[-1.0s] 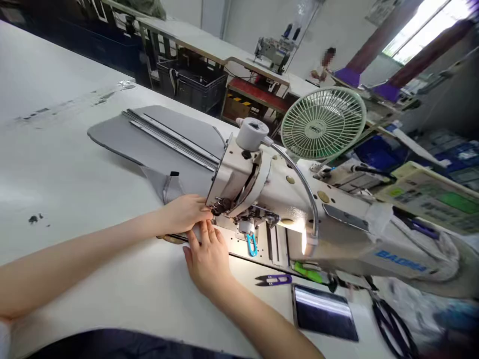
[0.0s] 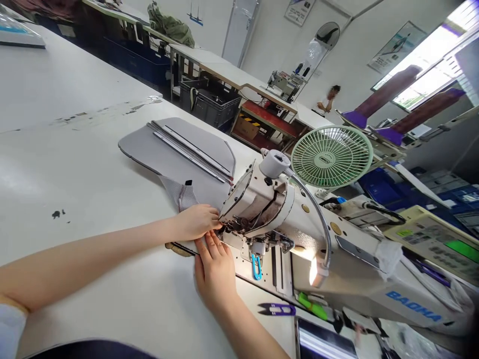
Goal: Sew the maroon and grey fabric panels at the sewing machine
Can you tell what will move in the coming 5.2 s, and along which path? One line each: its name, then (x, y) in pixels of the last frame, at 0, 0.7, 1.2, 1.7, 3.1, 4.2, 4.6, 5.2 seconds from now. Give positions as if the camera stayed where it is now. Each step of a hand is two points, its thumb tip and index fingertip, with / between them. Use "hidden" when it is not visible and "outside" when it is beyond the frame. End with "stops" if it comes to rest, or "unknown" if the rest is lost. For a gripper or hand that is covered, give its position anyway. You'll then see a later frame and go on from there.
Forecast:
maroon and grey fabric panel: (183, 165) (160, 188) (63, 227) (68, 279) (128, 235) (131, 236) stops
white plastic strip with black edge: hidden hidden hidden hidden hidden outside (162, 348) (163, 347)
left hand: (213, 226)/(213, 231) (96, 245)/(119, 233) unknown
right hand: (199, 256)/(196, 237) (199, 266)/(188, 249) (186, 249)/(184, 247) (193, 270)/(188, 268) (292, 275)/(286, 277) (196, 290)/(194, 273) (198, 279)/(197, 263) (197, 282)/(193, 268)

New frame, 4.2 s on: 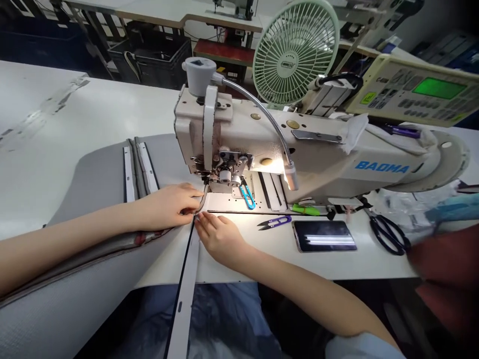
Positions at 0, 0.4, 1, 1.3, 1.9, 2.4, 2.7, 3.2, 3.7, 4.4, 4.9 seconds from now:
maroon and grey fabric panel: (112, 211) (114, 211) (114, 211) (114, 211) (113, 211) (113, 210) (115, 205) (117, 214) (116, 212) (125, 204) (127, 195)
white plastic strip with black edge: (186, 284) (187, 274) (187, 273) (188, 273) (191, 273) (190, 273) (192, 272) (199, 258) (196, 254) (200, 244) (199, 238)
right hand: (201, 232)/(197, 222) (200, 224)/(196, 215) (200, 227)/(194, 219) (200, 225)/(197, 219) (202, 221)/(197, 213) (203, 220)/(198, 211) (203, 220)/(198, 212) (192, 233)/(186, 226) (198, 241)/(198, 221) (195, 243)/(198, 217) (194, 238)/(199, 220)

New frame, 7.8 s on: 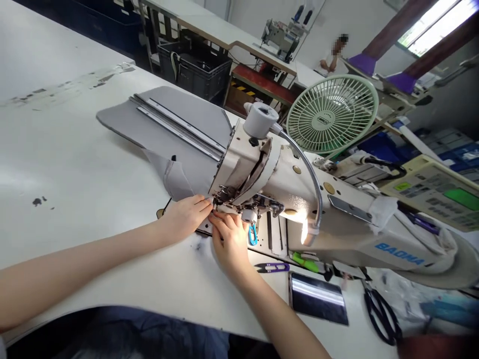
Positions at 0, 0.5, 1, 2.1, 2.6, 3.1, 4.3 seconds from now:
maroon and grey fabric panel: (174, 135) (176, 133) (172, 132) (43, 253) hidden (46, 349) hidden
right hand: (216, 226)/(208, 219) (217, 226)/(207, 218) (218, 224)/(208, 219) (166, 229)/(172, 229) (112, 224)/(125, 228) (140, 289)/(151, 241) outside

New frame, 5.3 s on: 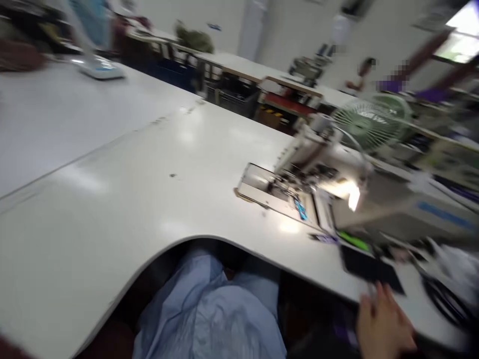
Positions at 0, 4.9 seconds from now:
right hand: (371, 300)/(387, 282) (303, 289)/(302, 287)

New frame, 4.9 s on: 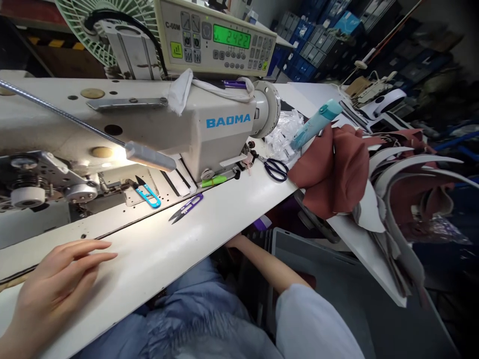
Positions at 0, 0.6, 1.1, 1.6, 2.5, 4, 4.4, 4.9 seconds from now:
green correction tape dispenser: (214, 182) (214, 182) (214, 182) (210, 195) (161, 223) (158, 229) (157, 228) (156, 234)
right hand: (211, 239)/(212, 236) (253, 173)/(254, 172) (248, 171)/(247, 166) (213, 198)/(215, 195) (164, 227)/(165, 233) (157, 247)/(150, 199) (152, 246)/(144, 205) (151, 251)/(146, 216)

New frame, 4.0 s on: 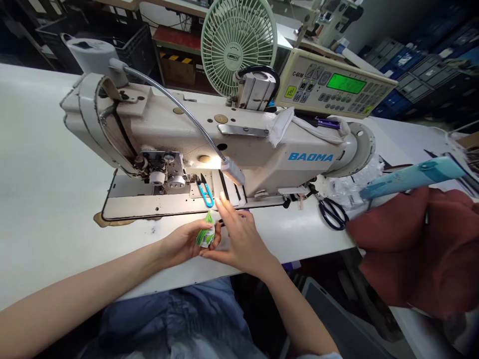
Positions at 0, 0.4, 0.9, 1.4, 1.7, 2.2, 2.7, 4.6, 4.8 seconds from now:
green correction tape dispenser: (206, 231) (206, 230) (202, 235) (200, 225) (195, 215) (191, 208) (190, 210) (139, 339) (141, 331)
bundle of white and black strips: (232, 188) (232, 188) (232, 188) (232, 188) (232, 188) (222, 178) (215, 226) (229, 351) (221, 337)
yellow rubber band: hidden hidden hidden hidden hidden hidden hidden (239, 347) (252, 349)
left hand: (213, 226)/(219, 232) (215, 237)/(218, 237) (209, 231)/(215, 236) (211, 225)/(205, 232) (215, 223)/(201, 219) (205, 214)/(208, 212) (204, 215)/(202, 215) (145, 339)/(188, 310) (121, 325)/(180, 294)
right hand: (206, 251)/(214, 206) (200, 246)/(206, 208) (197, 250)/(203, 217) (198, 235)/(209, 201) (223, 189)/(233, 180) (220, 193)/(231, 184) (211, 252)/(216, 232) outside/(244, 294) outside/(239, 321)

